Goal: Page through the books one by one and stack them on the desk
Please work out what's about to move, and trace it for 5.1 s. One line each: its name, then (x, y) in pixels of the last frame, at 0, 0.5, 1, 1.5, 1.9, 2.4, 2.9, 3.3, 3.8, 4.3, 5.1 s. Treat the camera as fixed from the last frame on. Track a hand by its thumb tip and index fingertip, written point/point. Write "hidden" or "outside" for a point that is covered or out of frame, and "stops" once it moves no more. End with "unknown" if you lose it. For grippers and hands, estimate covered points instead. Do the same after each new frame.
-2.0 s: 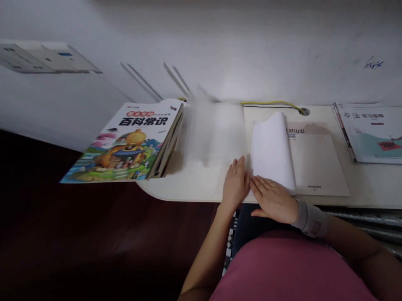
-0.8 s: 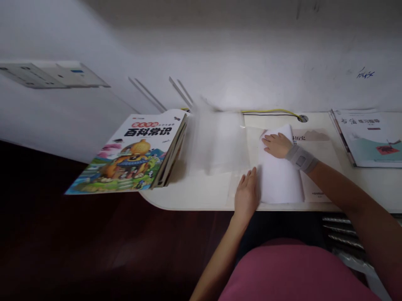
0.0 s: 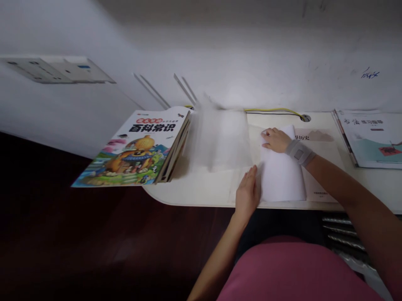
pink world history book: (301, 164) (302, 164) (298, 162) (297, 164) (295, 166) (294, 165) (292, 165) (291, 165) (289, 166) stops
left hand: (253, 183)/(257, 166) (269, 187)/(270, 178) (290, 191)/(279, 167) (298, 192)/(284, 170) (291, 188)/(273, 169) (302, 190)/(281, 168) (294, 187)/(275, 167) (298, 188)/(278, 165) (299, 191)/(280, 167) (296, 190)/(278, 168) (292, 194)/(272, 172)
right hand: (263, 146)/(262, 136) (263, 142)/(263, 133) (296, 154)/(294, 139) (291, 169)/(290, 149) (289, 174)/(287, 154) (290, 174)/(287, 153) (289, 175)/(285, 155) (289, 178)/(284, 157) (289, 176)/(285, 156) (289, 177)/(284, 157) (288, 177)/(283, 159)

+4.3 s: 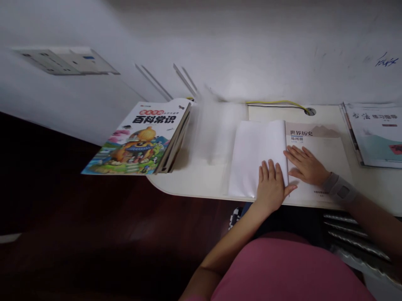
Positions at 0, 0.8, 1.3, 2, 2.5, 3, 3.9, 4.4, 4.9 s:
pink world history book: (287, 161) (286, 162) (285, 162) (286, 162) (285, 162) (283, 162) (317, 162) stops
left hand: (295, 187)/(277, 164) (290, 190)/(271, 167) (286, 192)/(267, 171) (255, 192)/(240, 172) (250, 191)/(237, 172) (227, 177)/(222, 161) (315, 168)/(307, 145) (330, 165)/(320, 145) (335, 211)/(342, 189)
right hand: (288, 173)/(284, 152) (288, 173)/(283, 155) (287, 175)/(282, 157) (235, 177)/(228, 161) (232, 138)/(230, 127) (232, 145)/(228, 147) (347, 155)/(334, 149) (344, 153)/(339, 139) (309, 149)/(303, 137)

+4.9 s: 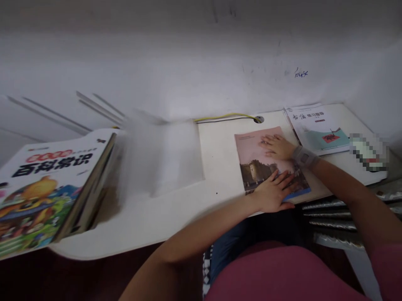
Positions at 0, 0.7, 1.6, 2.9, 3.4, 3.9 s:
pink world history book: (271, 166) (270, 169) (272, 168) (318, 131) stops
clear plastic book cover: hidden hidden hidden hidden (168, 161) (165, 171)
left hand: (295, 209)/(298, 186) (268, 173)/(272, 160) (254, 179)/(249, 166) (299, 132)/(299, 129) (203, 167)/(196, 154) (202, 175)/(189, 161)
right hand: (265, 155)/(258, 145) (289, 176)/(290, 162) (301, 174)/(303, 159) (348, 138)/(350, 132) (273, 179)/(264, 173) (257, 182)/(251, 175)

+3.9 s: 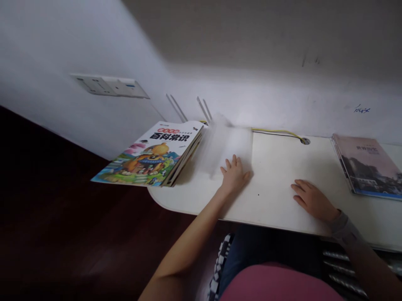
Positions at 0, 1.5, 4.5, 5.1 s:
white cartoon-cover encyclopedia book: (153, 153) (153, 153) hidden (262, 174)
clear plastic book cover: (226, 161) (280, 181) (272, 182) (272, 182)
left hand: (249, 173)/(242, 159) (225, 199)/(225, 194) (248, 187)/(240, 173) (230, 191)/(232, 175)
right hand: (295, 196)/(290, 188) (330, 214)/(319, 200) unknown

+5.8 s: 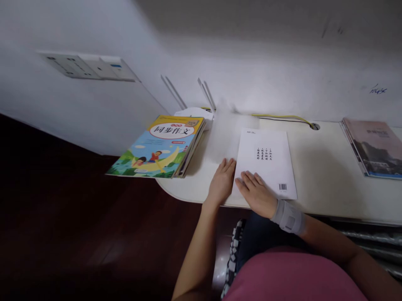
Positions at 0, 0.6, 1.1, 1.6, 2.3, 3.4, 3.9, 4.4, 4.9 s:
white cartoon-cover encyclopedia book: (265, 162) (264, 163) (267, 164) (278, 164) (281, 165) (283, 167) (286, 166) (285, 167) (283, 166)
left hand: (231, 176)/(236, 161) (231, 171)/(235, 163) (239, 172)/(240, 160) (326, 198)/(320, 179) (328, 200)/(322, 182) (340, 215)/(329, 189) (340, 209)/(330, 185) (312, 178)/(306, 162) (310, 177)/(305, 163)
right hand: (244, 193)/(235, 181) (249, 200)/(247, 185) (279, 182)/(279, 185) (329, 192)/(320, 196) (330, 195)/(330, 180) unknown

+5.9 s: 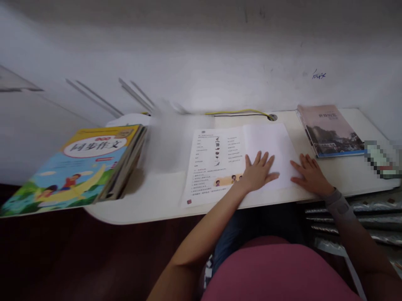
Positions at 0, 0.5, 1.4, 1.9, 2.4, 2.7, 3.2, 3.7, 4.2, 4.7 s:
white cartoon-cover encyclopedia book: (242, 164) (243, 162) (250, 161) (253, 162) (255, 162) (252, 160) (251, 161) (251, 157) (292, 150) (287, 155)
left hand: (276, 174)/(272, 156) (208, 168)/(195, 156) (202, 170)/(192, 159) (204, 171)/(193, 160) unknown
right hand: (292, 178)/(292, 162) (253, 186)/(254, 164) (256, 184)/(257, 162) (261, 184)/(261, 164) (264, 181)/(264, 162) (251, 186)/(248, 172) (240, 198)/(242, 179) (237, 194)/(237, 172) (324, 136)/(296, 136) (311, 166)/(307, 156)

